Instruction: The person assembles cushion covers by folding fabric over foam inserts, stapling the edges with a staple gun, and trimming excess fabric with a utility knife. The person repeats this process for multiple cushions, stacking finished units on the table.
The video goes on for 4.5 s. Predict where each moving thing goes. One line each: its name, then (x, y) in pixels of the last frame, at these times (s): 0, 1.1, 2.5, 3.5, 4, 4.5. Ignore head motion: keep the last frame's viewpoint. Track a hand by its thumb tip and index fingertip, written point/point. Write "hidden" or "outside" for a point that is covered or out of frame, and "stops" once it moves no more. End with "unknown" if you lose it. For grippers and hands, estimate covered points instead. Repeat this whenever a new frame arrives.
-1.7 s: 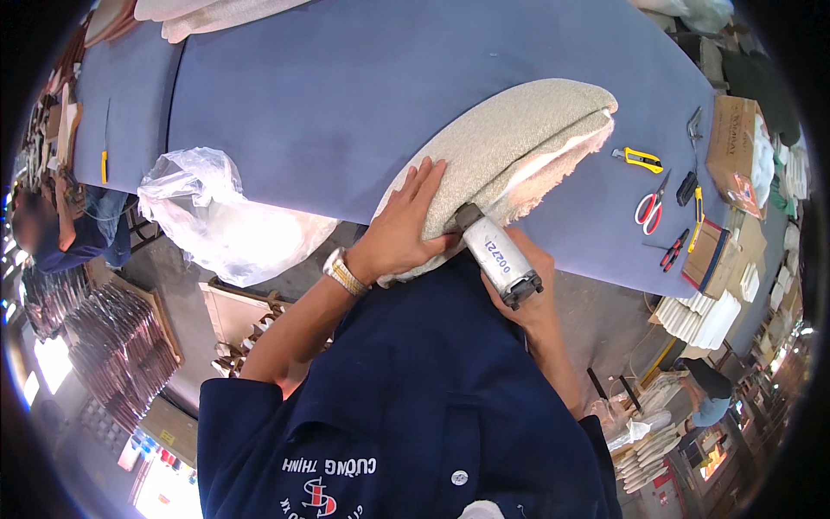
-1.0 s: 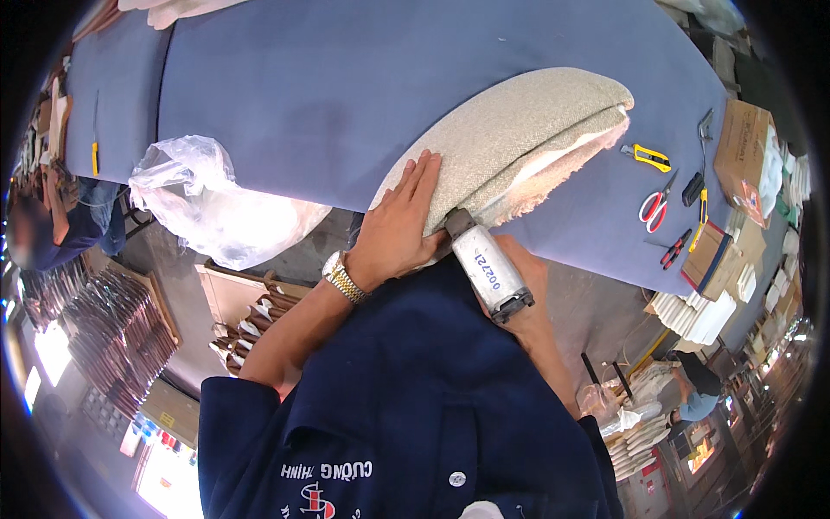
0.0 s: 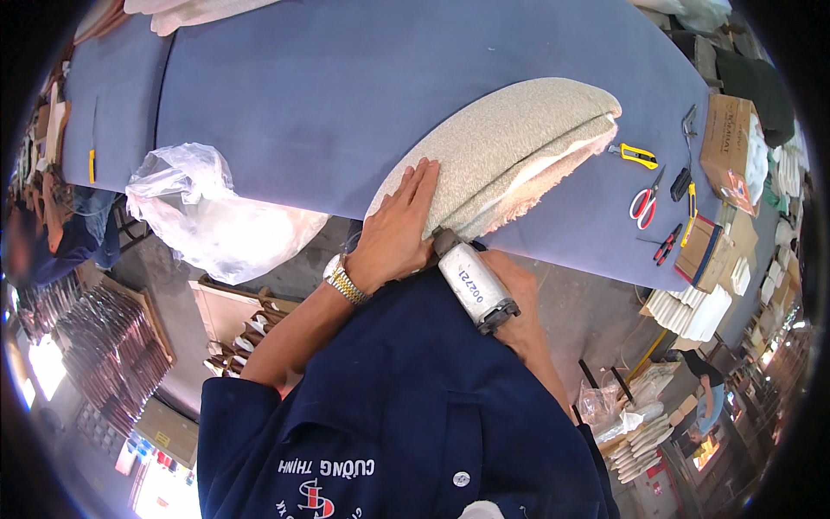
beige fabric-covered cushion: (497, 157) (490, 163) (482, 170) (490, 170) (488, 160) (492, 139)
silver pneumatic staple gun: (475, 282) (460, 284) (446, 283) (440, 289) (457, 275) (564, 184)
left hand: (424, 237)/(431, 159) (412, 251)/(409, 176) (409, 254)/(398, 184) (395, 252)/(394, 188) (390, 247)/(379, 184) (407, 225)/(395, 157)
right hand: (461, 296)/(469, 259) (445, 296)/(455, 265) (435, 295)/(440, 266) (429, 305)/(434, 273) (454, 296)/(461, 259) (567, 179)/(577, 164)

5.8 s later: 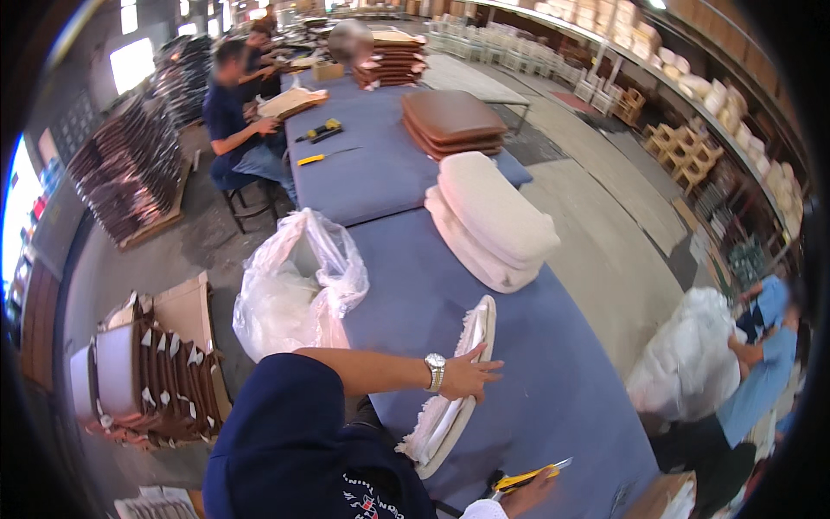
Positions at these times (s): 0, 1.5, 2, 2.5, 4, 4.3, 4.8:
beige fabric-covered cushion: (454, 389) (455, 388) (461, 389) (475, 395) (457, 395) stops
yellow and black utility knife: (527, 477) (513, 345) (505, 339) (506, 343) (497, 350) (500, 353) (493, 370)
left hand: (460, 393)/(478, 402) (479, 317)/(471, 324) (481, 318)/(472, 324) (492, 320)/(491, 325) (478, 320)/(468, 327) (476, 319)/(467, 326) (473, 313)/(470, 319)
right hand: (546, 470)/(543, 472) (502, 336)/(514, 321) (494, 333)/(500, 317) (503, 336)/(506, 323) (488, 344)/(493, 327) (489, 348)/(494, 332) (483, 362)/(490, 345)

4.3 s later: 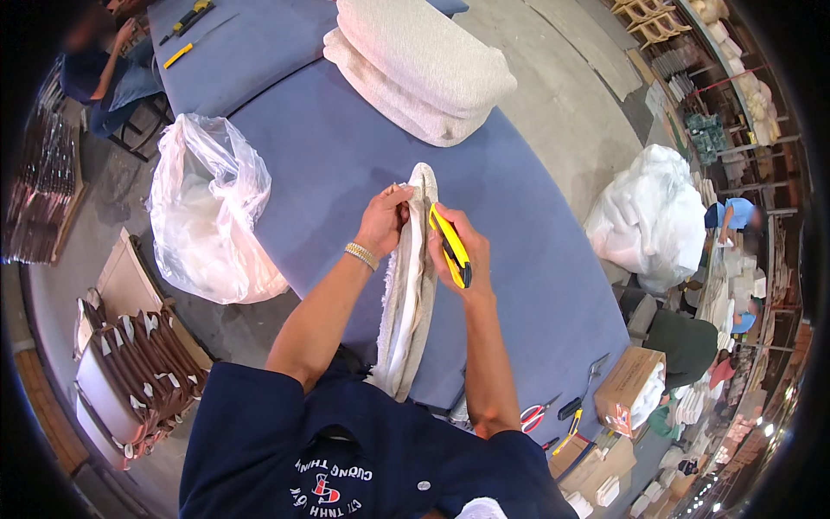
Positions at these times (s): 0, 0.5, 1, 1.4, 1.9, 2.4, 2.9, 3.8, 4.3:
yellow and black utility knife: (450, 244) (443, 268) (457, 295) (454, 294) (465, 320) (466, 345) stops
red and black pliers: (549, 444) (549, 444) (549, 444) (549, 444) (534, 444) (539, 413) (524, 397) (522, 408) (525, 428)
left hand: (411, 188)/(401, 199) (405, 181)/(403, 189) (469, 277)/(474, 275) (466, 283)/(468, 273) (461, 336)/(472, 313) (460, 359)/(475, 334) (458, 355)/(468, 334) (457, 353)/(468, 336) (459, 355)/(469, 341)
right hand: (434, 233)/(438, 210) (430, 254)/(435, 230) (469, 291)/(489, 257) (519, 389)/(527, 390) (517, 443)/(519, 456) (508, 413)/(507, 400) (471, 378)/(490, 359) (473, 382)/(490, 365) (483, 400)/(481, 375)

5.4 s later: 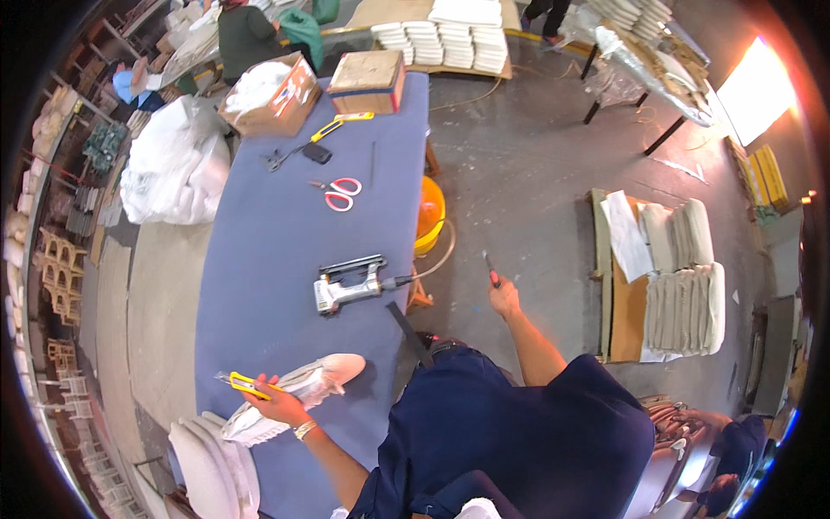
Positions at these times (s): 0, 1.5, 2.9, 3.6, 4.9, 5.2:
beige fabric-covered cushion: (296, 392) (296, 392) (296, 392) (294, 365) (295, 350) (294, 355)
yellow and black utility knife: (246, 385) (236, 404) (279, 376) (317, 355) (230, 311) (237, 322)
red and black pliers: (493, 274) (433, 138) (356, 219) stops
left hand: (254, 381)/(240, 380) (240, 398)/(246, 399) (283, 414)/(276, 403) (254, 378)/(250, 378) (230, 335)/(237, 348) (232, 345)/(237, 353)
right hand: (490, 281)/(493, 279) (436, 155)/(438, 159) (262, 364)/(271, 366) (295, 352)/(302, 356) (217, 319)/(216, 309) (229, 334)/(222, 322)

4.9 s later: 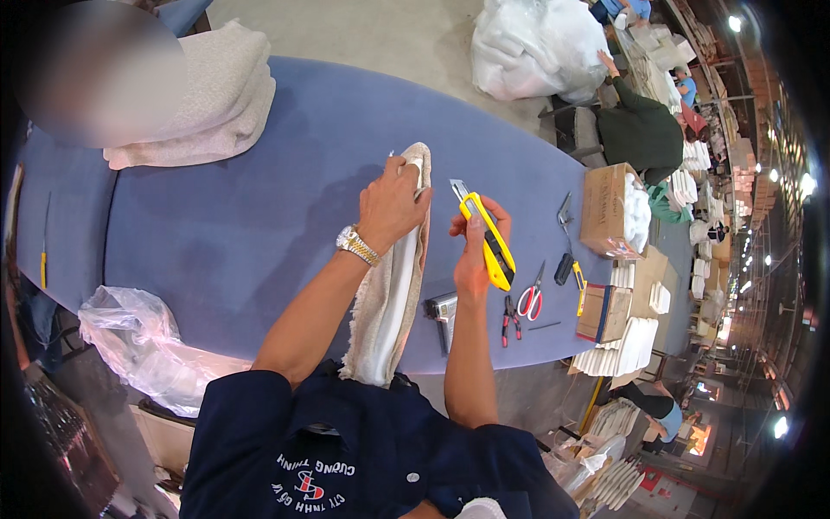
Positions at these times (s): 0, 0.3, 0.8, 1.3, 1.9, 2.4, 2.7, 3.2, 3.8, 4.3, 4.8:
yellow and black utility knife: (486, 239) (462, 235) (450, 236) (448, 238) (441, 250) (437, 259) (436, 269) (428, 293) (428, 288) (446, 284) (433, 281)
left hand: (428, 192)/(405, 195) (411, 189)/(396, 190) (406, 187)/(393, 186) (405, 186)/(391, 185) (396, 184)/(379, 191) (396, 176)/(382, 186) (388, 173)/(375, 185) (396, 182)/(382, 189) (379, 191)/(372, 207) (410, 224)/(392, 226) (396, 219)/(381, 223)
right hand: (478, 216)/(481, 200) (446, 215)/(456, 197) (432, 218)/(442, 198) (431, 222)/(439, 202) (425, 233)/(433, 211) (422, 241)/(432, 222) (420, 251)/(430, 235) (417, 275)/(427, 256) (414, 273)/(427, 252) (434, 263)/(449, 246) (418, 263)/(429, 244)

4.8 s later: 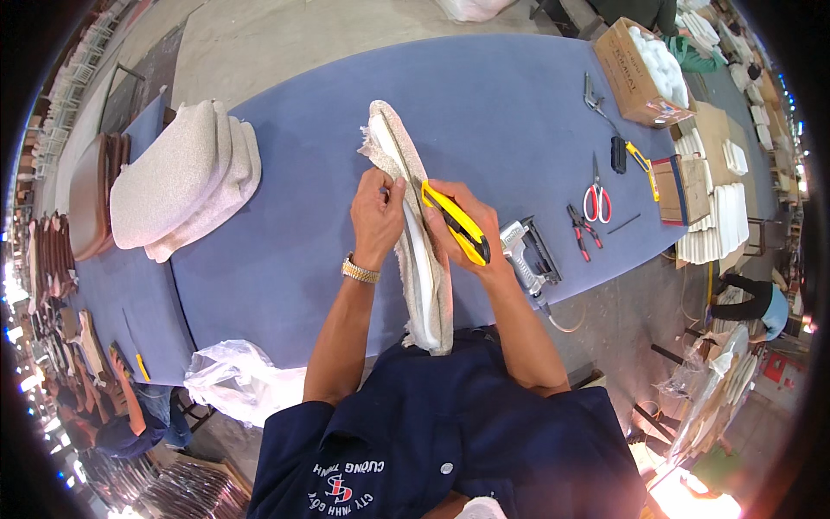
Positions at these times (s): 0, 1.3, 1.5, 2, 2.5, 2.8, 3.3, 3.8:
beige fabric-covered cushion: (418, 228) (419, 231) (421, 233) (428, 232) (434, 238) (430, 237) (419, 235) (430, 237)
yellow and black utility knife: (455, 223) (472, 273) (475, 274) (479, 274) (476, 264) (475, 263) (471, 278) (481, 320)
left hand: (400, 179)/(390, 190) (389, 180)/(386, 193) (402, 188)/(398, 206) (418, 210)/(410, 220) (435, 217)/(416, 231) (425, 215)/(409, 225) (406, 213)/(401, 230) (415, 217)/(412, 235)
right hand: (430, 211)/(434, 188) (450, 264)/(453, 241) (455, 267)/(458, 242) (459, 263)/(466, 239) (455, 254)/(462, 230) (455, 256)/(458, 231) (451, 270)/(455, 247) (462, 309)/(467, 287)

